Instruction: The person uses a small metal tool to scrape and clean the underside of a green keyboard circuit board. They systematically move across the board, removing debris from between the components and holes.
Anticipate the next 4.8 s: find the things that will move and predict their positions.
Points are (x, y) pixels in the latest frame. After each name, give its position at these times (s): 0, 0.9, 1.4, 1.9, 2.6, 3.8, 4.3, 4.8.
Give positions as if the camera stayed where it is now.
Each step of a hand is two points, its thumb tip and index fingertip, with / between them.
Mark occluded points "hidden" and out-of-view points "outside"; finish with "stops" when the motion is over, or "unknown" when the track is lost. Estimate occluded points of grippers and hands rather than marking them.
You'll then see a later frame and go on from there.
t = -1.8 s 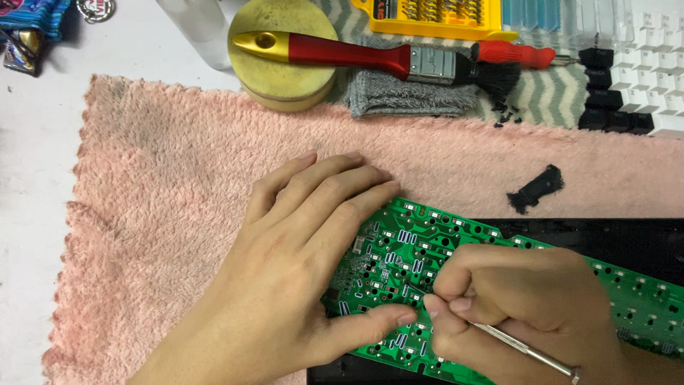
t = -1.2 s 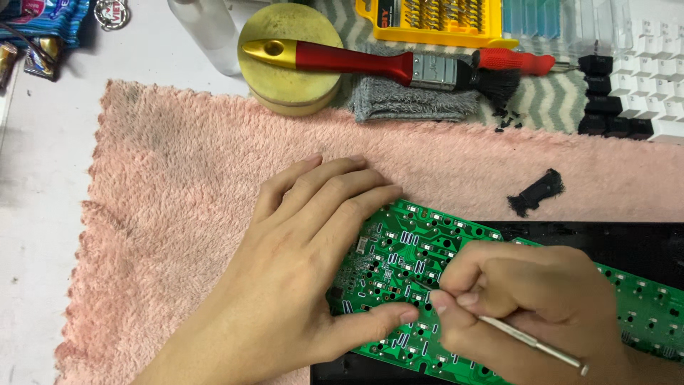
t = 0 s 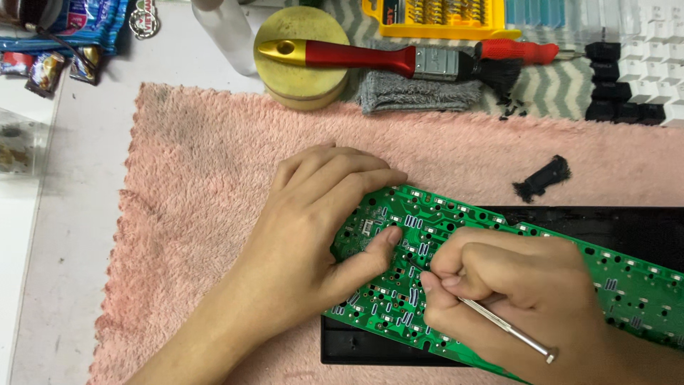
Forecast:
green keyboard circuit board: (500, 291) (496, 297) (513, 297) (517, 307) (519, 291) (513, 253) stops
small silver precision screwdriver: (483, 311) (482, 312) (527, 285) (550, 262) (569, 285) (556, 256) (557, 262) (554, 266)
left hand: (401, 232)/(406, 186) (399, 232)/(404, 185) (401, 234)/(406, 184) (401, 239)/(406, 184) (463, 366)/(451, 249) (499, 369)/(456, 242) (497, 365)/(456, 238) (500, 366)/(451, 209)
right hand: (423, 278)/(489, 297) (421, 276)/(480, 296) (455, 262)/(502, 291) (502, 278)/(478, 236) (506, 277)/(517, 278) (507, 275)/(525, 238) (504, 272)/(534, 255) (501, 274)/(530, 263)

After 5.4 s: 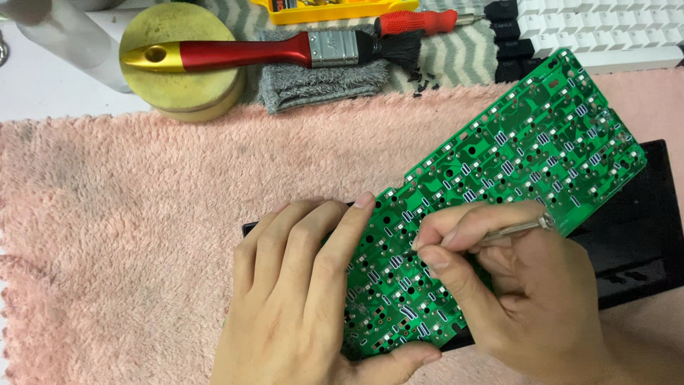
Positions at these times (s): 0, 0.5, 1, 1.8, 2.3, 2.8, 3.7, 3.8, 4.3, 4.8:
green keyboard circuit board: (436, 235) (438, 234) (438, 233) (449, 236) (436, 307) (411, 310) (413, 288) (407, 286) (395, 275) (388, 271)
small silver precision screwdriver: (481, 237) (486, 240) (488, 232) (497, 232) (572, 285) (507, 289) (489, 264) (480, 276) (435, 302) (431, 303)
left hand: (439, 357)/(363, 204) (438, 358)/(361, 204) (440, 356)/(361, 201) (407, 364)/(373, 202) (364, 383)/(389, 229) (392, 361)/(360, 215) (412, 353)/(381, 181) (408, 355)/(377, 185) (390, 319)/(365, 181) (380, 312)/(356, 178)
right hand: (435, 253)/(461, 241) (438, 255)/(451, 250) (442, 251)/(471, 237) (446, 248)/(476, 241) (491, 262)/(542, 274) (451, 282)/(492, 286) (429, 271)/(465, 263) (416, 285)/(458, 277) (384, 276)/(450, 303) (388, 268)/(434, 302)

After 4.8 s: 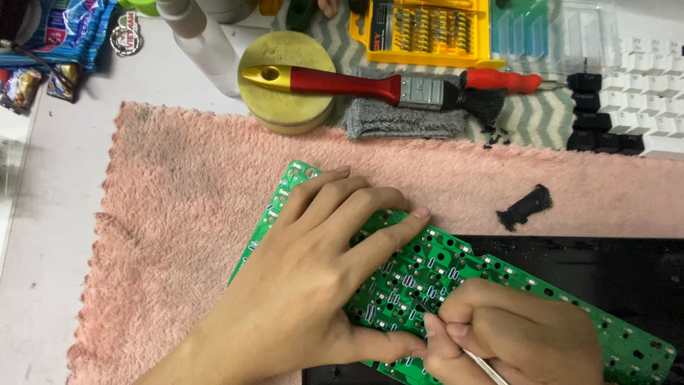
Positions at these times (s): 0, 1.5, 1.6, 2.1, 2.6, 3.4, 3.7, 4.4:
green keyboard circuit board: (442, 314) (461, 319) (465, 319) (473, 319) (473, 318) (467, 317) stops
left hand: (428, 351)/(425, 220) (437, 347)/(432, 217) (435, 346)/(436, 216) (441, 344)/(439, 216) (440, 339)/(438, 217) (439, 351)/(437, 217) stops
right hand: (432, 308)/(474, 353) (429, 306)/(493, 354) (429, 311)/(480, 352) (429, 311)/(486, 353) (432, 310)/(476, 352) (429, 308)/(493, 357) stops

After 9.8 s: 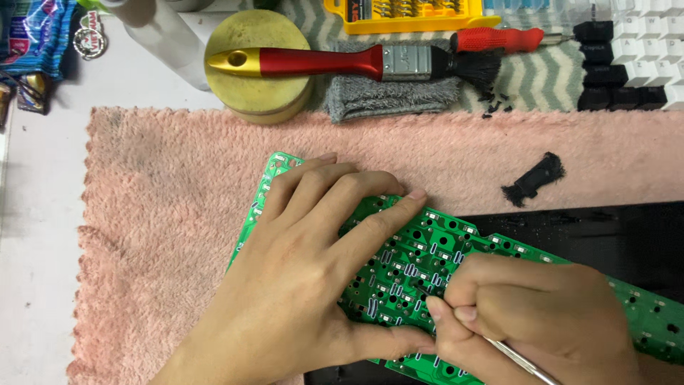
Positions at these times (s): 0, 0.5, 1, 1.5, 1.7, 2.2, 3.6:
green keyboard circuit board: (460, 310) (463, 309) (463, 310) (453, 310) (448, 309) (446, 302) (443, 310)
small silver precision screwdriver: (492, 339) (492, 337) (509, 342) (495, 276) (527, 248) (506, 237) (512, 277)
left hand: (440, 347)/(424, 199) (442, 350)/(428, 199) (442, 351)/(424, 198) (430, 327)/(415, 204) (425, 326)/(412, 203) (430, 329)/(410, 205) (432, 336)/(411, 214)
right hand: (432, 298)/(506, 338) (432, 295)/(505, 331) (441, 296)/(526, 346) (452, 283)/(442, 265) (481, 262)/(464, 249) (460, 257)/(485, 239) (462, 276)/(461, 257)

